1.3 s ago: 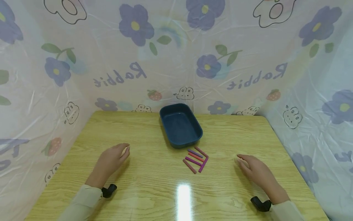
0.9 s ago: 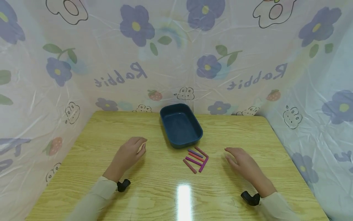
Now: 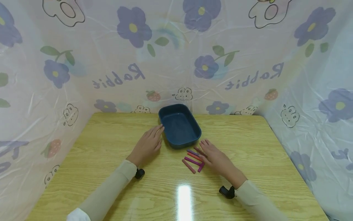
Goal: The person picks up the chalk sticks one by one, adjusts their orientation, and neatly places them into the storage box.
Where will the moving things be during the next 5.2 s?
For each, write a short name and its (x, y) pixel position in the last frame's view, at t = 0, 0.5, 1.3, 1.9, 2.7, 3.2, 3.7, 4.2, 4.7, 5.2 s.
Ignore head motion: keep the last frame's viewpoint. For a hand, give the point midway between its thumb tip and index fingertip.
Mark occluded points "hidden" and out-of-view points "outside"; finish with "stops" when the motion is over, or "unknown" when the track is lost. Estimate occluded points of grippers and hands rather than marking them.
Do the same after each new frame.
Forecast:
dark blue storage box: (180, 126) (180, 126) (180, 126) (180, 126) (175, 126) (172, 127) (168, 128) (165, 130) (161, 132) (159, 135)
left hand: (163, 135) (164, 126) (166, 124) (165, 124) (162, 130) (162, 134) (161, 137) (160, 142) (159, 149) (159, 154)
right hand: (202, 151) (193, 151) (187, 149) (187, 148) (186, 146) (186, 144) stops

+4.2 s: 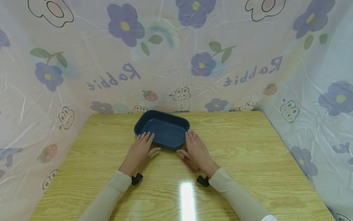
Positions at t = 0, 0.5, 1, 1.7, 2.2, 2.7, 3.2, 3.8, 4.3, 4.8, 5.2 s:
dark blue storage box: (162, 130) (158, 132) (157, 135) (154, 140) (152, 145) (151, 150) stops
left hand: (158, 143) (157, 149) (157, 155) (154, 161) (152, 166) (151, 172) (150, 174) (138, 165) (133, 159) stops

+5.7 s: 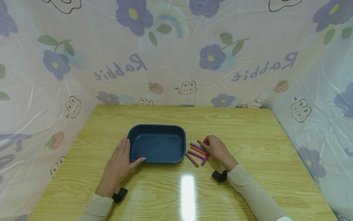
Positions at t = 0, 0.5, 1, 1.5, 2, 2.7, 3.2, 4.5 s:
dusty pink chalk stick: (202, 144) (203, 144) (203, 144) (205, 138) (203, 137) (196, 136) (186, 136) (167, 135)
right hand: (204, 146) (204, 146) (204, 145) (205, 139) (205, 137) (198, 134) (187, 135) (166, 134)

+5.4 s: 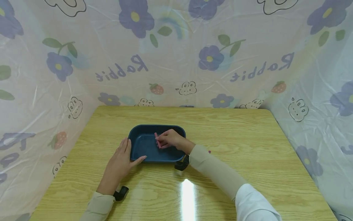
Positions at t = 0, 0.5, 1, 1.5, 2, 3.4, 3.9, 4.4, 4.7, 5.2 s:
dusty pink chalk stick: (158, 141) (158, 142) (159, 141) (160, 142) (160, 143) (144, 147) stops
right hand: (157, 140) (156, 143) (158, 143) (158, 144) (159, 144) (159, 145) (159, 142) (162, 137) (168, 132) (179, 127)

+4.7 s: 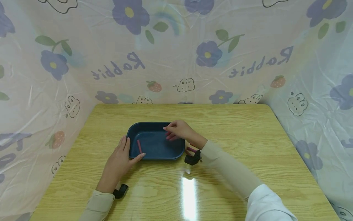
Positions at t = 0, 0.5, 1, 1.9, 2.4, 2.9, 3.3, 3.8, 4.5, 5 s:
light purple chalk stick: (197, 143) (197, 143) (197, 143) (197, 143) (196, 142) (196, 143) (195, 142) (194, 141) (195, 140) (197, 136)
right hand: (166, 130) (178, 125) (190, 125) (197, 137) (197, 141) (196, 142) (194, 142) (194, 142) (195, 139) (196, 136)

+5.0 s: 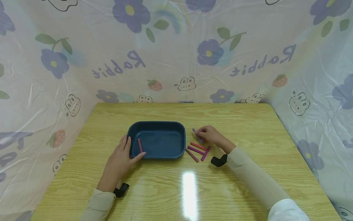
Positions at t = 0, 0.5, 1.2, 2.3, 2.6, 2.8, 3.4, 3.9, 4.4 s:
light purple chalk stick: (197, 135) (197, 134) (194, 130) (179, 132) (173, 133) (170, 134) (157, 134) (148, 136) (144, 138)
right hand: (197, 135) (198, 132) (195, 129) (179, 131) (174, 132) (170, 132) (157, 133) (148, 135) (144, 137)

